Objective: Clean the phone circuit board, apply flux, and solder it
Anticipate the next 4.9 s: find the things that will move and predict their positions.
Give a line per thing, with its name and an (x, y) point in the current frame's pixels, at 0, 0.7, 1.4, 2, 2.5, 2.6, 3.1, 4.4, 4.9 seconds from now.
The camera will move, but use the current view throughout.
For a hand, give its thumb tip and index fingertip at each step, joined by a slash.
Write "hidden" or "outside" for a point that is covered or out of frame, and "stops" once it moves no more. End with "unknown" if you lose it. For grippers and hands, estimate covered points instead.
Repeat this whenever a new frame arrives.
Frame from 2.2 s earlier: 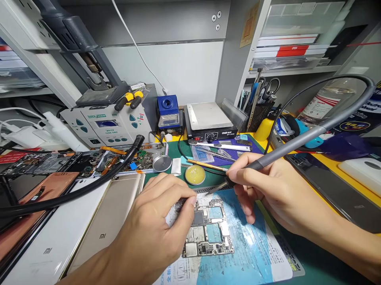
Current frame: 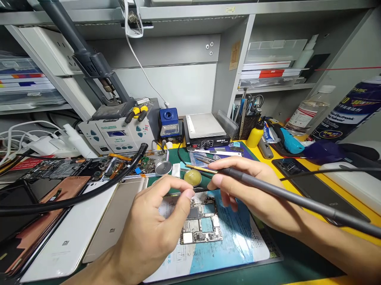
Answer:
gray soldering iron: (265, 187) (252, 160) (247, 159) (243, 161) stops
left hand: (187, 191)/(192, 196) (182, 190)/(187, 197) stops
right hand: (212, 175)/(207, 170) (220, 167)/(227, 175) (215, 167)/(224, 176) (213, 173)/(221, 178) stops

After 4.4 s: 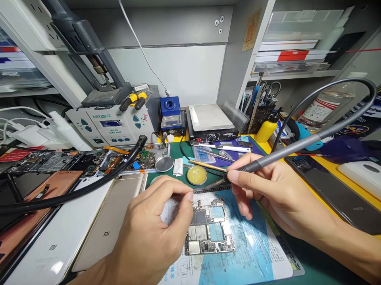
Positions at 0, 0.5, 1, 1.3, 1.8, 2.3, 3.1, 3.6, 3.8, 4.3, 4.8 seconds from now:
left hand: (185, 193)/(192, 199) (185, 193)/(192, 200) (186, 193)/(192, 202) (186, 193)/(193, 202) (187, 193)/(193, 202) (187, 193)/(193, 202) (189, 194)/(194, 202) (192, 194)/(197, 202) (190, 194)/(199, 201) (192, 198)/(203, 205) (193, 198)/(204, 204)
right hand: (226, 174)/(233, 178) (226, 175)/(234, 180) (227, 176)/(234, 178) (227, 174)/(233, 178) (227, 181)/(232, 177) (227, 181)/(233, 178) (228, 185)/(233, 176) (228, 186)/(234, 177) (228, 187)/(234, 176) (228, 179)/(234, 178) (225, 183)/(232, 182)

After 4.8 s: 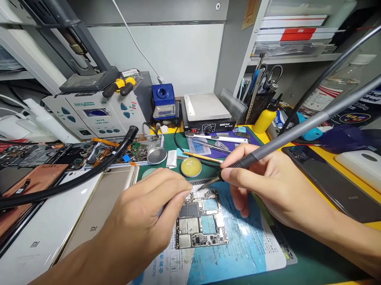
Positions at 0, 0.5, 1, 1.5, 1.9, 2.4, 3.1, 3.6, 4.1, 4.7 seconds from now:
left hand: (185, 190)/(196, 196) (185, 190)/(195, 198) (184, 190)/(196, 198) (185, 191)/(195, 198) (186, 190)/(196, 198) (186, 190)/(196, 198) (185, 191)/(196, 197) (185, 190)/(195, 198) (184, 193)/(195, 203) (186, 195)/(195, 205)
right hand: (219, 174)/(226, 173) (218, 180)/(227, 173) (217, 179)/(226, 173) (217, 180)/(227, 173) (218, 176)/(226, 172) (219, 175)/(226, 172) (219, 175)/(227, 173) (217, 177)/(226, 171) (222, 173)/(228, 172) (220, 182)/(230, 177)

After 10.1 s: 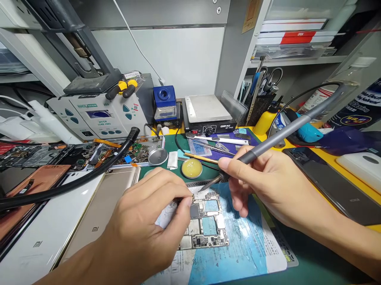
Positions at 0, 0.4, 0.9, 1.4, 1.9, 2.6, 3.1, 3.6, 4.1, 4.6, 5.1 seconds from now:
gray soldering iron: (262, 148) (264, 147) (263, 147) (263, 146) (264, 146) (265, 146) (264, 148) (269, 153) (275, 168) (273, 182) (273, 183)
right hand: (215, 167)/(237, 189) (212, 165)/(237, 189) (212, 165)/(238, 189) (211, 164)/(237, 190) (211, 162)/(236, 190) (213, 166)/(235, 187) (215, 171)/(233, 183) (212, 174)/(232, 186) (216, 176)/(242, 196) (219, 181)/(238, 205) (217, 181)/(236, 205)

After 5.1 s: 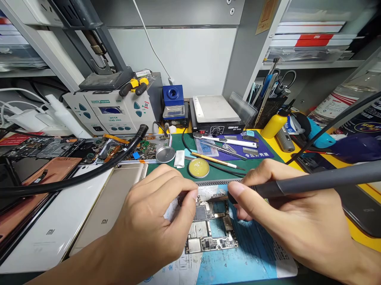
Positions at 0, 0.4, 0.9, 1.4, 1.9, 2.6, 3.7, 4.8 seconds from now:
gray soldering iron: (289, 186) (290, 190) (291, 166) (293, 167) (295, 167) (296, 166) (299, 149) (184, 69)
left hand: (191, 190)/(197, 200) (191, 190)/(198, 202) (192, 196)/(203, 209) (196, 201)/(204, 210) (198, 201)/(206, 210) (199, 201)/(205, 211) (188, 190)/(197, 199) (120, 118)/(131, 130)
right hand: (229, 182)/(248, 206) (228, 184)/(248, 208) (225, 172)/(250, 187) (221, 175)/(252, 190) (224, 176)/(250, 190) (227, 177)/(253, 191) (236, 155)/(247, 167) (166, 79)/(174, 82)

